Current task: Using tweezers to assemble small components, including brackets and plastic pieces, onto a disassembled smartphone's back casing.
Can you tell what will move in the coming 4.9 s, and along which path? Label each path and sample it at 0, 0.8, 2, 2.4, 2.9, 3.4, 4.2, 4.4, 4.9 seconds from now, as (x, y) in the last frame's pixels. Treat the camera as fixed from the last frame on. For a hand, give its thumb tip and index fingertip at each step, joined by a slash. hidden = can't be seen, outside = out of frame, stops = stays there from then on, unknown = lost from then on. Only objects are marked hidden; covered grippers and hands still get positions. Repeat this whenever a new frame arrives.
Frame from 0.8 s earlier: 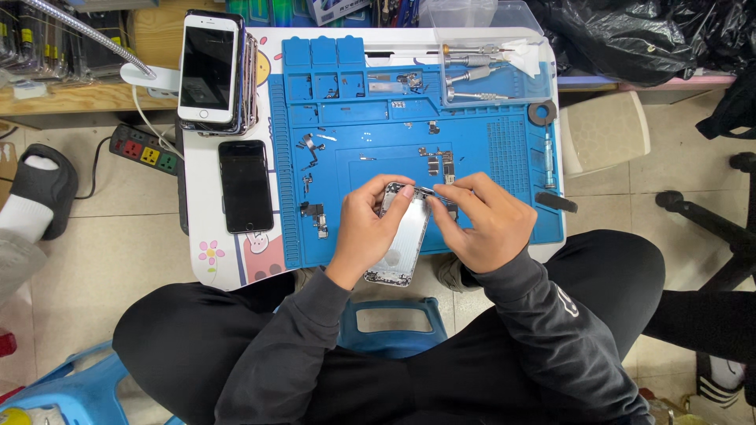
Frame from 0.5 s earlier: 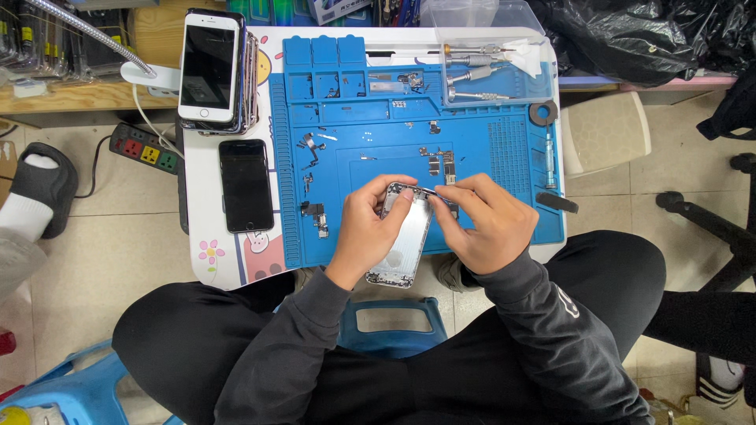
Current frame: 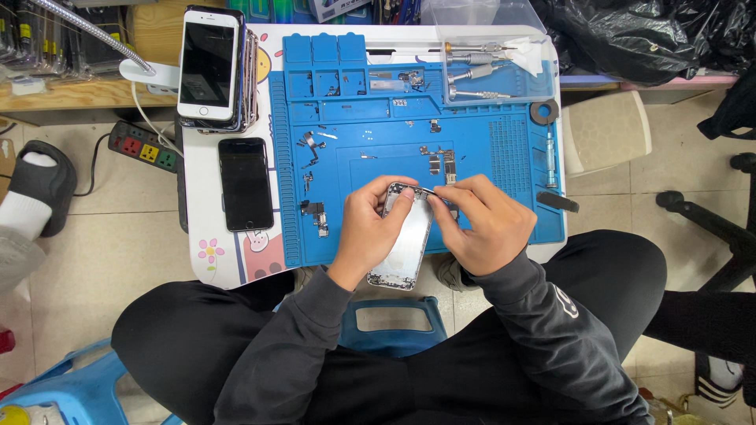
silver smartphone back casing: (403, 237) (403, 239) (384, 217) (384, 216) (391, 221) (403, 229) stops
curved metal tweezers: (444, 198) (442, 199) (377, 111) (372, 109) (441, 154) (451, 181) (445, 184) (442, 186) (436, 192)
left hand: (405, 195)/(416, 185) (402, 188)/(411, 181) (367, 178)/(358, 166) (364, 192)/(355, 169) (386, 190)/(368, 163) (396, 193)/(400, 172) (394, 188)/(403, 177) stops
right hand: (435, 190)/(434, 193) (432, 191)/(428, 188) (368, 108)/(362, 110) (365, 109)/(360, 108) (433, 147)/(423, 143) (441, 174)/(430, 171) (436, 179)/(425, 177) (435, 179)/(424, 179) (430, 185)/(423, 183)

